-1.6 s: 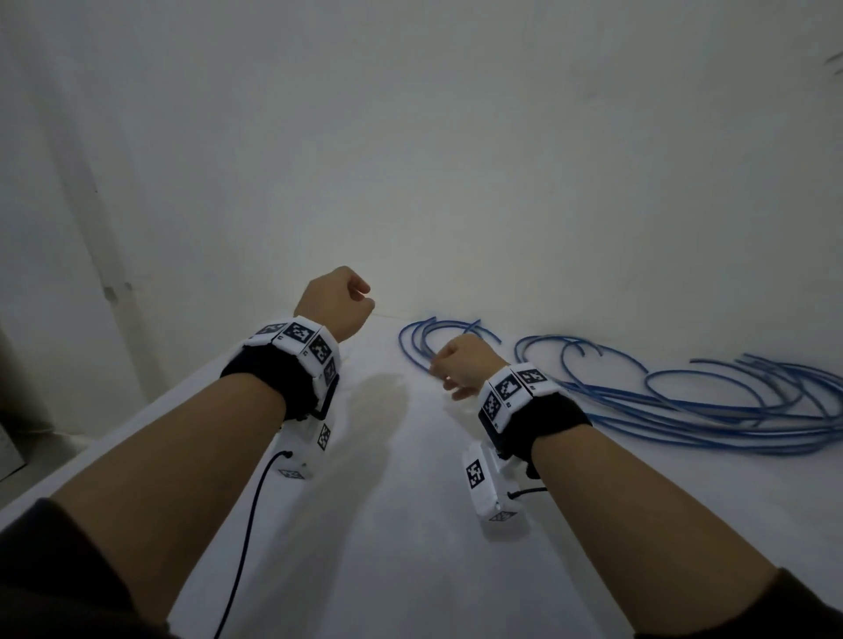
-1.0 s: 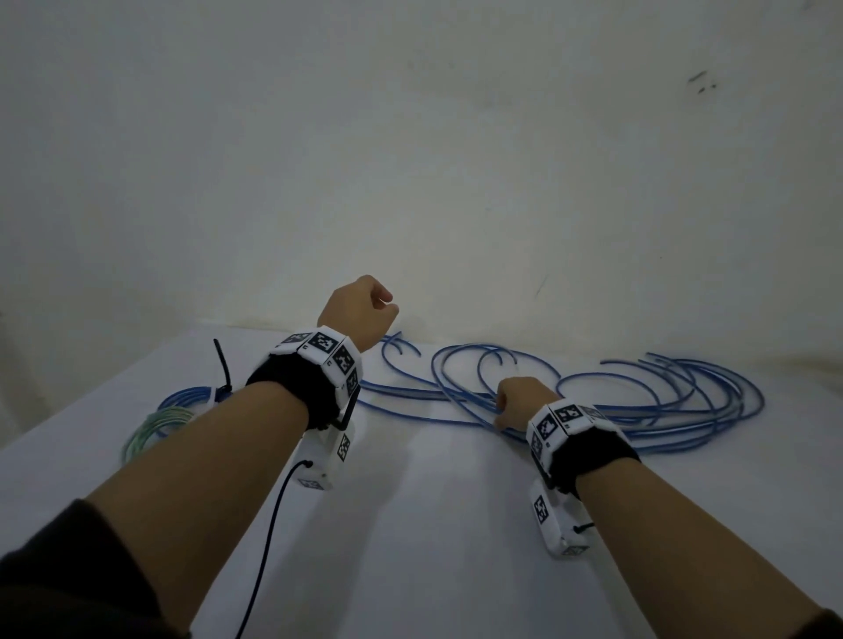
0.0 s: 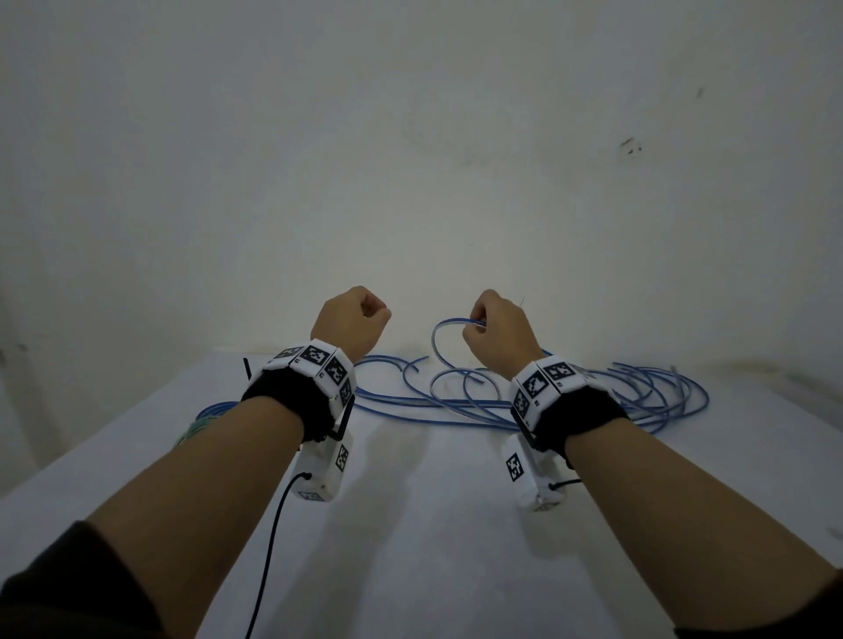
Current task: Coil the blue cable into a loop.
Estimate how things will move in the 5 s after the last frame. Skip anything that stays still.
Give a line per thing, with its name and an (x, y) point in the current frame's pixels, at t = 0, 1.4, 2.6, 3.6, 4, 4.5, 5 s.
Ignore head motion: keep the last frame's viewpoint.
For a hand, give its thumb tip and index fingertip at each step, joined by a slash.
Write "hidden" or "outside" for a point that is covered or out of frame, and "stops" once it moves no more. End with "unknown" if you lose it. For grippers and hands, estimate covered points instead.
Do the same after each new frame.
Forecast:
blue cable: (441, 336) (430, 279) (395, 322) (425, 327) (398, 312) (407, 328) (408, 314)
left hand: (382, 306)/(382, 308) (399, 326)/(395, 341) (399, 307)/(409, 316) (410, 303)/(403, 329) (368, 277)/(377, 298) (379, 308)/(381, 326) (373, 296)/(388, 301)
right hand: (473, 324)/(475, 321) (493, 262)/(498, 262) (452, 345)/(442, 357) (446, 325)/(440, 336) (475, 342)/(470, 340) (499, 336)/(491, 337) (459, 359)/(454, 361)

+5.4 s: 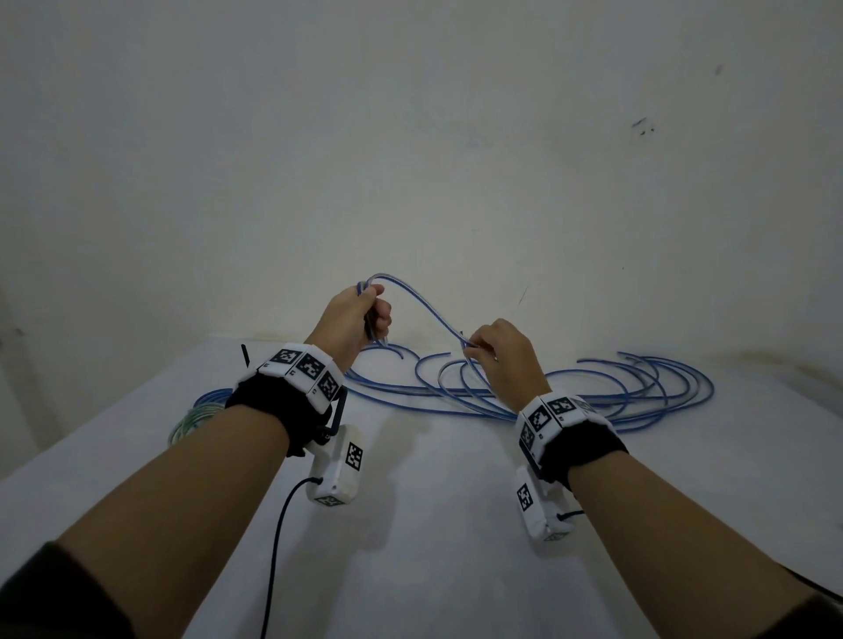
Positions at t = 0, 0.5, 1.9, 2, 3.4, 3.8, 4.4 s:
blue cable: (415, 296) (425, 288) (434, 361) (438, 357) (423, 341) (416, 330) (418, 341)
left hand: (369, 288)/(381, 292) (387, 290)/(399, 304) (417, 351)/(419, 378) (430, 346)/(425, 380) (408, 316)/(405, 338) (399, 304)/(405, 322) (405, 303)/(406, 331)
right hand: (471, 348)/(472, 351) (482, 335)/(484, 336) (452, 365)/(464, 360) (452, 362)/(471, 352) (498, 345)/(497, 347) (491, 347)/(494, 357) (506, 367)/(503, 360)

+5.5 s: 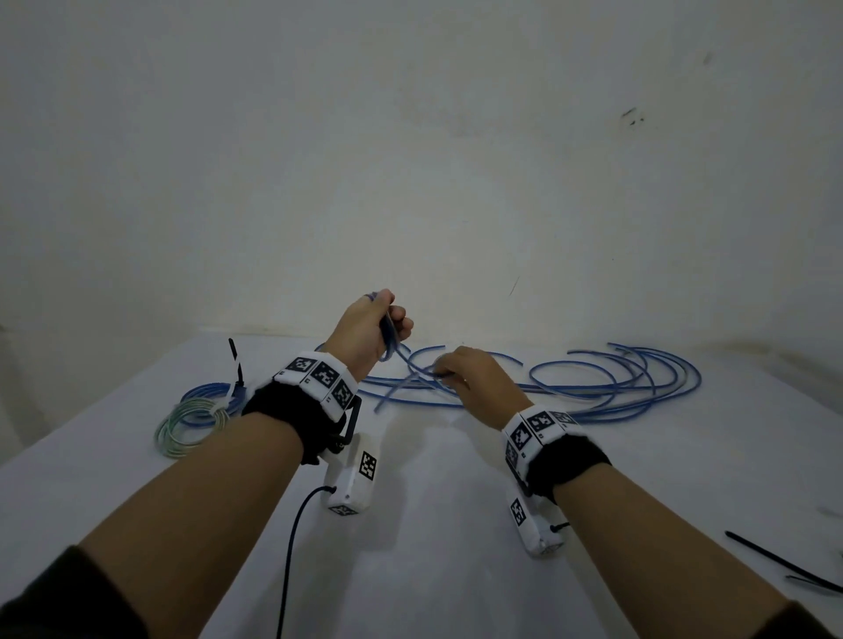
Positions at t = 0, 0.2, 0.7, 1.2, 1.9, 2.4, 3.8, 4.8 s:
blue cable: (393, 336) (393, 332) (423, 353) (415, 352) (402, 335) (410, 338) (446, 377) (476, 368)
left hand: (385, 292)/(391, 301) (399, 301)/(406, 325) (415, 335)/(413, 362) (410, 310)/(403, 344) (382, 299)/(404, 314) (395, 295)/(420, 315) (443, 312)/(436, 336) (468, 316)/(469, 345)
right hand: (446, 376)/(438, 377) (432, 374)/(422, 377) (443, 355)/(441, 354) (464, 349)/(464, 353) (452, 373)/(440, 355) (424, 371)/(427, 378) (455, 341)/(448, 336) (483, 331)/(489, 336)

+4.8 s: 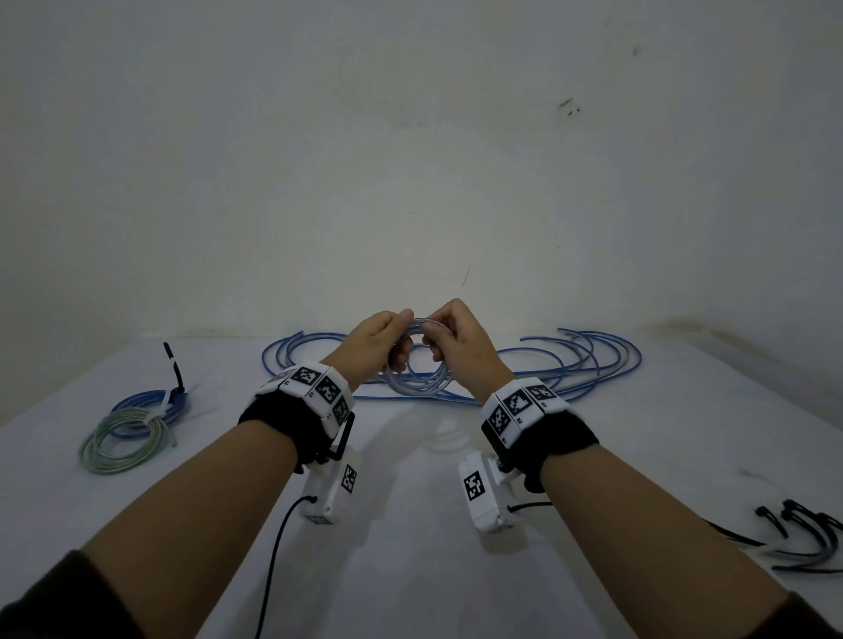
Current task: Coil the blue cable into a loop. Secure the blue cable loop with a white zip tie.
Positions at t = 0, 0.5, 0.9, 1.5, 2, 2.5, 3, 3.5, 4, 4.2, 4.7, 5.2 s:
blue cable: (419, 360) (440, 365) (516, 368) (665, 403) (680, 434) (625, 409) (511, 369) (430, 359) (426, 352) (426, 342) (431, 337) (413, 337)
white zip tie: (769, 548) (769, 548) (769, 548) (769, 548) (775, 553) (754, 471) (577, 352) (460, 316) (447, 306) (454, 311) (444, 325) (426, 329)
left hand: (409, 308)/(411, 337) (430, 316)/(427, 337) (509, 329)/(513, 348) (657, 354)/(657, 383) (673, 383)/(673, 412) (616, 359)/(618, 391) (497, 328)/(500, 357) (417, 316)/(423, 339) (420, 311)/(423, 324) (420, 307)/(421, 317) (427, 305)/(427, 316) (407, 301)/(410, 312)
right hand: (426, 323)/(430, 327) (450, 315)/(448, 324) (531, 319)/(532, 328) (723, 412)/(720, 426) (782, 553)/(766, 537) (738, 463)/(738, 469) (559, 360)/(568, 357) (442, 335)/(443, 333) (446, 315)/(434, 324) (451, 319)/(451, 319) (455, 318)/(457, 317) (438, 319)/(440, 323)

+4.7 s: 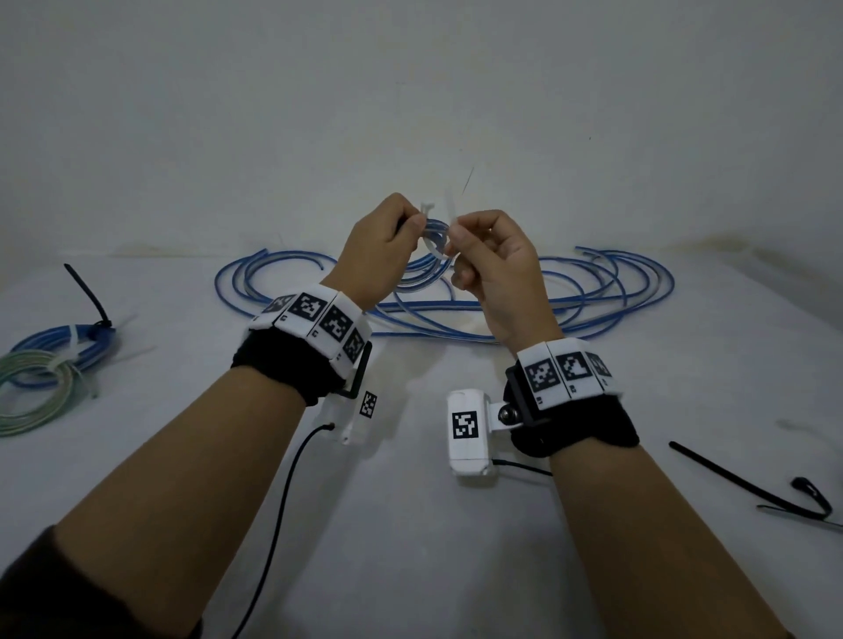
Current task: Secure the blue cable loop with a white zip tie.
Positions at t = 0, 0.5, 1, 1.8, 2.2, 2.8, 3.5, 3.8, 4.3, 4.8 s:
blue cable: (421, 258) (397, 258) (384, 278) (396, 270) (400, 273) (418, 316) (413, 325) (416, 335) (386, 251) (345, 253)
white zip tie: (440, 241) (415, 247) (399, 265) (413, 262) (421, 266) (444, 280) (438, 263) (446, 238) (388, 206) (349, 205)
left hand: (416, 212)/(417, 228) (387, 205)/(392, 222) (384, 227)/(388, 236) (405, 244)/(405, 247) (410, 238)/(411, 242) (431, 267)/(437, 271) (426, 266)/(426, 282) (425, 268)/(424, 280) (378, 188)/(385, 201) (324, 202)/(359, 200)
right hand: (456, 231)/(459, 230) (432, 233)/(435, 238) (415, 248)/(420, 261) (426, 241)/(426, 240) (424, 238)/(431, 240) (449, 239)/(445, 256) (433, 249)/(449, 260) (429, 250)/(446, 260) (433, 174)/(478, 160) (338, 230)/(358, 200)

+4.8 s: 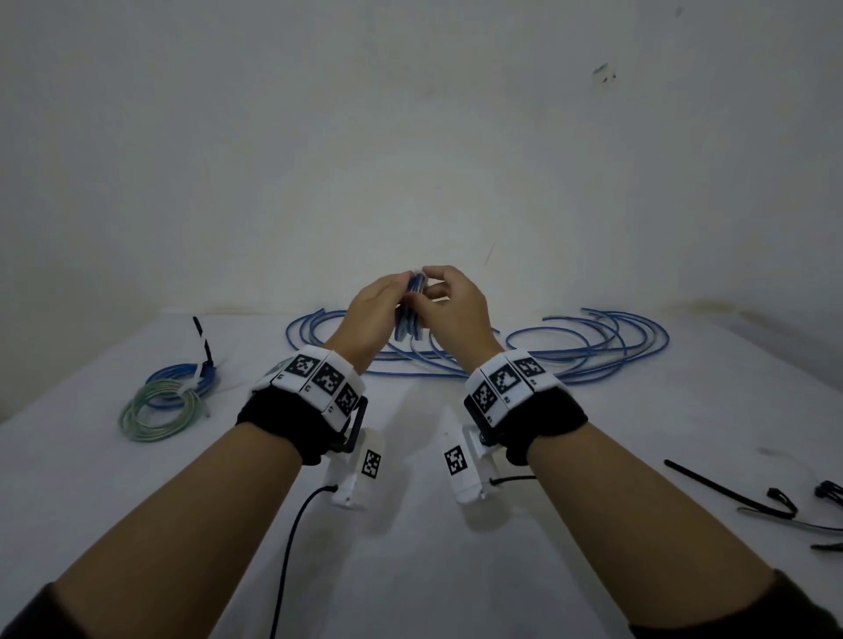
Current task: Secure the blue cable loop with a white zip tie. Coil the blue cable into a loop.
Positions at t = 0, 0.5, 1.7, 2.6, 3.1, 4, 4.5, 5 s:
blue cable: (411, 307) (343, 312) (155, 421) stops
white zip tie: (416, 275) (340, 257) (168, 378) (186, 378) stops
blue cable: hidden hidden (445, 361) (445, 361) (461, 334) (447, 234) (461, 244) (413, 279)
left hand: (402, 273)/(423, 272) (314, 289)/(327, 283) (130, 386)/(131, 386) (396, 297)/(395, 302) (439, 320)/(436, 317) (408, 289)/(383, 249) (393, 293)/(400, 308) (382, 242)/(401, 249)
right hand: (408, 291)/(420, 272) (374, 277)/(364, 277) (172, 400)/(188, 404) (459, 376)/(469, 367) (483, 338)/(482, 338) (513, 240)/(502, 239) (544, 247)/(538, 249) (473, 295)/(462, 312)

